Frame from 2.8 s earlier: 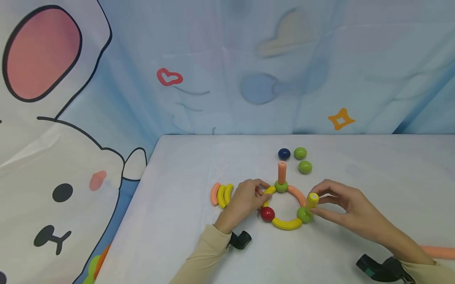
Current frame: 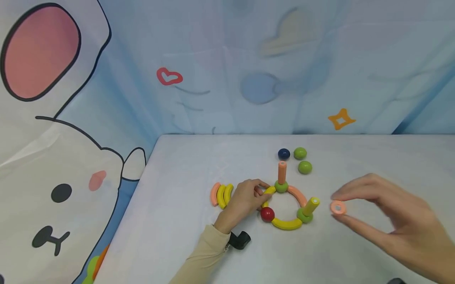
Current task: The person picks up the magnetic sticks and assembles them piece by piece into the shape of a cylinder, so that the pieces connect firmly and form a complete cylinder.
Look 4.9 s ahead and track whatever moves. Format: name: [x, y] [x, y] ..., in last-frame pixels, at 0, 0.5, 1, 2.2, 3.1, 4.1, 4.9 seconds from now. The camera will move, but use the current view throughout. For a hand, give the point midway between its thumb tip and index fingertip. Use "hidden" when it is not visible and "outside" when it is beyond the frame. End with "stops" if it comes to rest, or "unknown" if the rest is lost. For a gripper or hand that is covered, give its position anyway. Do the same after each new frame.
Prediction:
orange straight magnetic stick: [338, 207] [264, 207] [264, 204] stops
green magnetic ball: [305, 167] [305, 167] [305, 167] [305, 167] [305, 167] [308, 180] hidden
right hand: [339, 209] [273, 208] [273, 204] [275, 200] [327, 157] [313, 182] unknown

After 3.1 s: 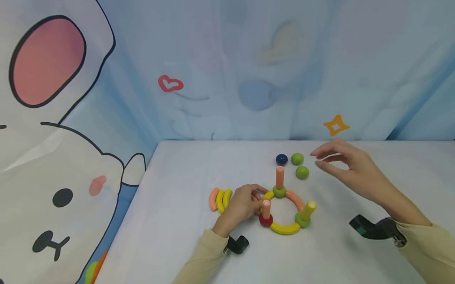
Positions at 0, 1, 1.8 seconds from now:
green magnetic ball: [302, 172] [306, 184] hidden
right hand: [323, 162] [310, 186] unknown

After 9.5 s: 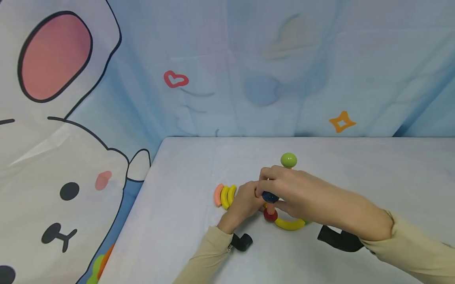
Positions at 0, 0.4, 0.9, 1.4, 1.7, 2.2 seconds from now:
right hand: [279, 204] [280, 202] [277, 197] [332, 158] [319, 158] unknown

